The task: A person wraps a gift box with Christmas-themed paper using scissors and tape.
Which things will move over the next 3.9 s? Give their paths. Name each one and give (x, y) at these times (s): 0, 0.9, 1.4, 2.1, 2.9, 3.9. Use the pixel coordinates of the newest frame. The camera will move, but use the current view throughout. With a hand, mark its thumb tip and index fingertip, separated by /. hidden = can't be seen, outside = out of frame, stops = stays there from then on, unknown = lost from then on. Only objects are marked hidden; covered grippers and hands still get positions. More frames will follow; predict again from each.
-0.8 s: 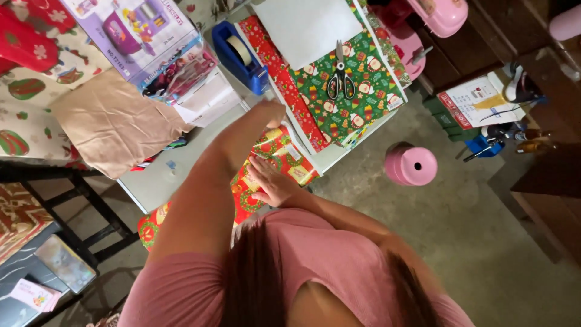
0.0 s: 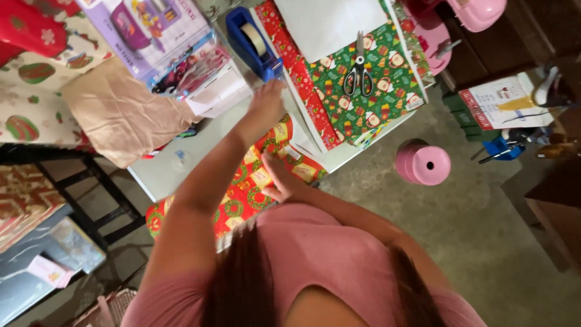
gift box in red wreath-patterned wrapping paper: (238, 191) (229, 191) (228, 191) (227, 194) (233, 193) (222, 198)
left hand: (282, 105)/(282, 91) (276, 161)/(249, 135) (275, 157)/(248, 142) (262, 143)/(258, 145) (269, 158)/(266, 159) (250, 140)/(252, 144)
right hand: (262, 191)/(260, 155) (268, 144)/(257, 154) (271, 141)/(262, 147) (259, 137)/(247, 152) (258, 139)/(255, 154) (257, 140)/(257, 138)

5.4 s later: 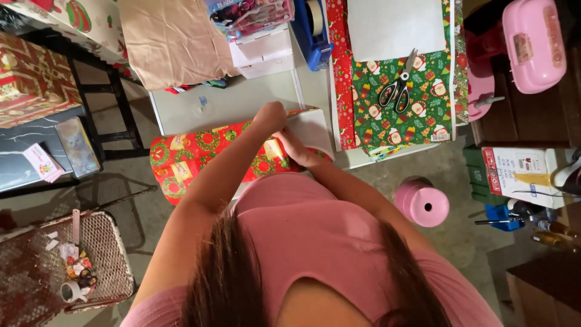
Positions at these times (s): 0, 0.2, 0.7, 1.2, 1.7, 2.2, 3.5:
gift box in red wreath-patterned wrapping paper: (234, 156) (234, 156) (236, 147) (237, 147) (236, 147) (235, 148) (229, 144)
left hand: (286, 122)/(279, 118) (288, 114)/(284, 116) (279, 171)/(291, 162) (293, 152)/(284, 147) (293, 151)/(285, 145) (290, 150)/(282, 145) (290, 148)/(287, 146)
right hand: (270, 126)/(271, 120) (270, 125)/(270, 120) (285, 121)/(285, 120) (290, 158)/(287, 151) (291, 178)/(294, 167) (302, 168)/(297, 168) (310, 158)/(309, 154)

